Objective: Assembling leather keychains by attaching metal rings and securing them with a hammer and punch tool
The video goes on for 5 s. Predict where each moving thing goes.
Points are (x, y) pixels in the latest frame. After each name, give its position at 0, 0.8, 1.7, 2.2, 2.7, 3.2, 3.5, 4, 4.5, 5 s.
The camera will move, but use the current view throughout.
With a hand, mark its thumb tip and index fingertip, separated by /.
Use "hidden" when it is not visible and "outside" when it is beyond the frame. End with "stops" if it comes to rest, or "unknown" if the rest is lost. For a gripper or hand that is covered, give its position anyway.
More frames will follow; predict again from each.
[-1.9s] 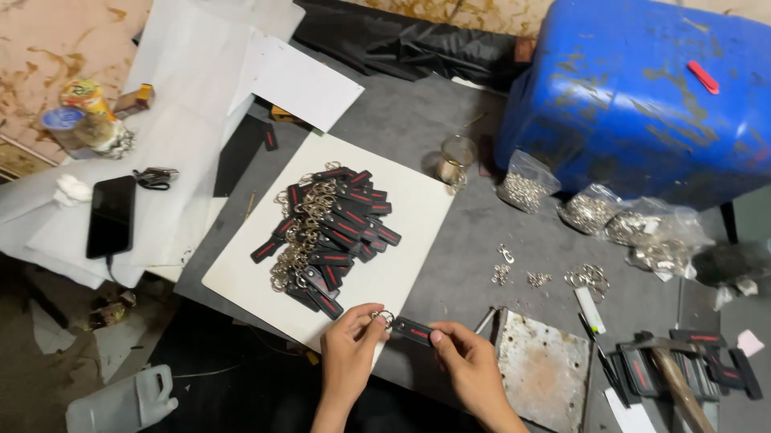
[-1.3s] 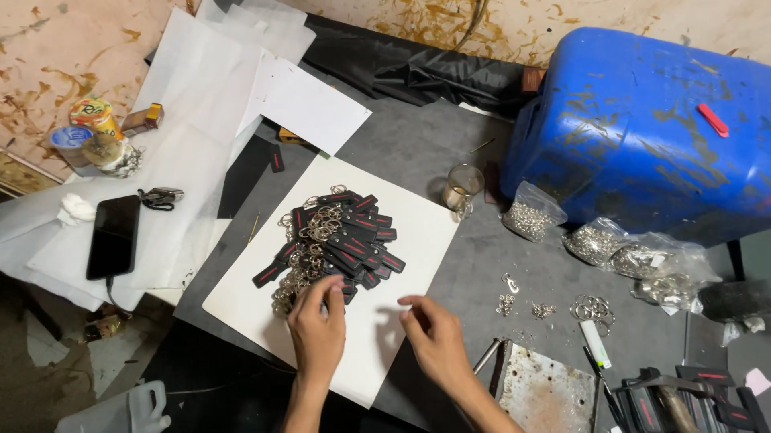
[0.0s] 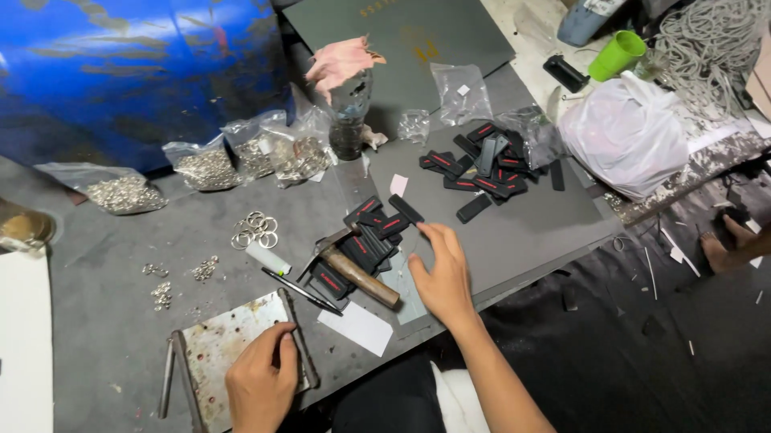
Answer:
black leather tag with red lettering: hidden hidden hidden hidden hidden (390, 296) (372, 319) (245, 380) (201, 409) (166, 428)
black leather tag with red lettering: (473, 208) (464, 227) (406, 203) stops
black leather tag with red lettering: hidden hidden hidden hidden (406, 233) (424, 251) (404, 259) stops
left hand: (283, 339)/(293, 328) (411, 245)/(418, 223) (328, 283)/(335, 274) (269, 346)/(281, 331) (236, 390)/(252, 376) (237, 400)/(256, 387) (265, 389)/(277, 367) (223, 380)/(250, 359) (182, 408)/(203, 396) (164, 413)/(185, 420)
right hand: (417, 257)/(419, 227) (454, 217)/(458, 194) (394, 250)/(399, 214) (392, 243)/(385, 218) (395, 236)/(391, 216) (426, 258)/(426, 246) (367, 311)/(371, 293) (322, 431)/(315, 412) outside (236, 331)/(239, 328)

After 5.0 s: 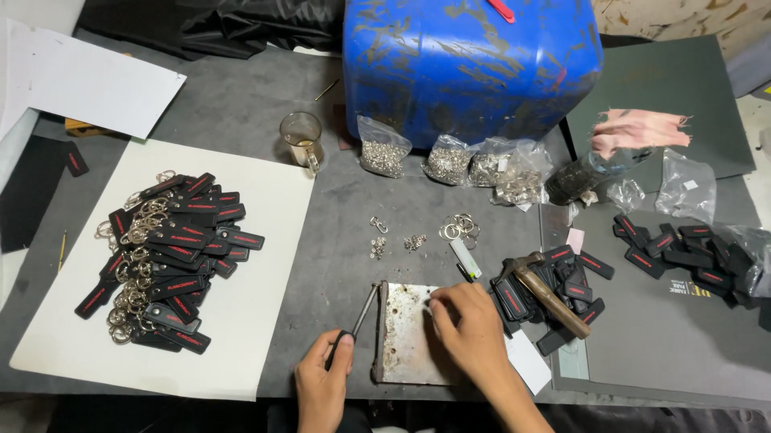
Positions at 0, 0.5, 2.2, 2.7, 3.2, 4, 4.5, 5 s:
black leather tag with red lettering: (337, 349) (361, 336) hidden hidden hidden (422, 347) stops
clear plastic bag with handwriting: (747, 259) (747, 259) (748, 260) (747, 262) (606, 320) (358, 343) (302, 316) (311, 324)
bunch of narrow black leather strips: (750, 265) (750, 265) (752, 264) (753, 264) (613, 318) (351, 349) (292, 317) (310, 332)
left hand: (347, 337)/(355, 351) (365, 334)/(370, 324) unknown
right hand: (434, 303)/(433, 301) (418, 295)/(416, 288) (718, 285)/(769, 275) outside (684, 349)/(676, 340) (407, 355)/(414, 363) (381, 325)/(377, 311) (380, 333)/(374, 321)

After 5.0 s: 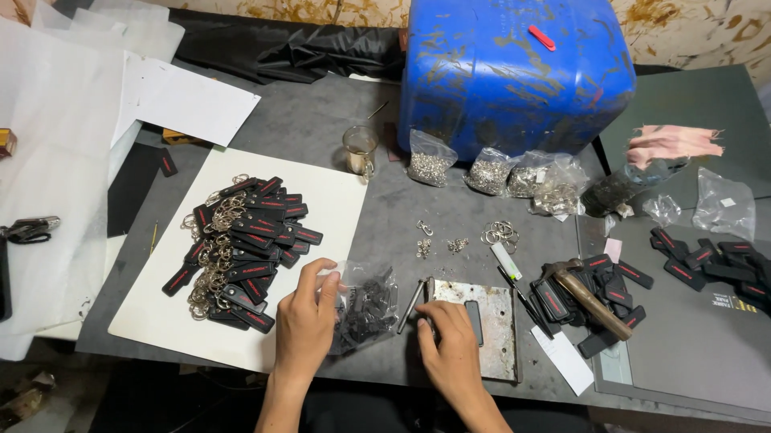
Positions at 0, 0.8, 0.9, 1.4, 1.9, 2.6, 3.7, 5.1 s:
clear plastic bag with handwriting: (361, 307) (343, 307) (342, 308) (349, 299) (335, 297) (273, 318) (365, 328) outside
bunch of narrow black leather strips: (364, 310) (360, 306) (360, 307) (364, 303) (372, 303) (375, 291) (376, 305) (376, 305)
left hand: (335, 278)/(335, 270) (307, 280)/(311, 273) (313, 277)/(317, 270) (333, 274)/(333, 261) (302, 281)/(298, 266) (193, 313)/(196, 306) (299, 319)/(304, 310) unknown
right hand: (423, 320)/(417, 309) (384, 323)/(374, 289) (382, 324)/(375, 292) (360, 341)/(373, 309) (375, 329)/(381, 315) (329, 329)/(326, 296) (460, 318)/(418, 302) outside

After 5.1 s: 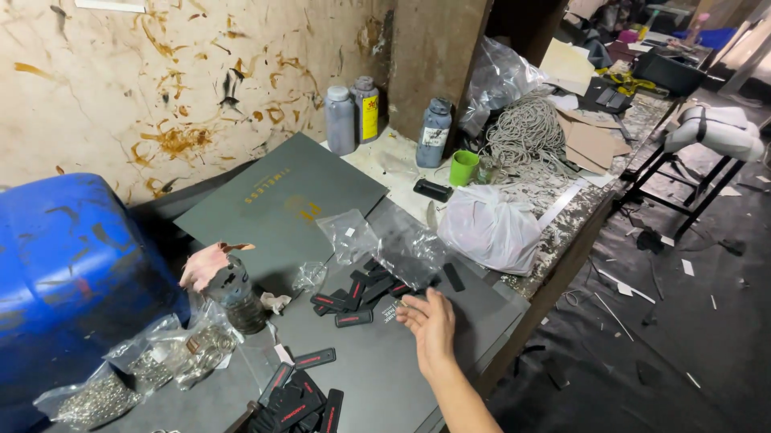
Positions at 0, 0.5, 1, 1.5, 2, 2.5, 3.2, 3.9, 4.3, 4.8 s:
right hand: (430, 291)/(425, 293) outside outside outside outside outside outside outside outside outside

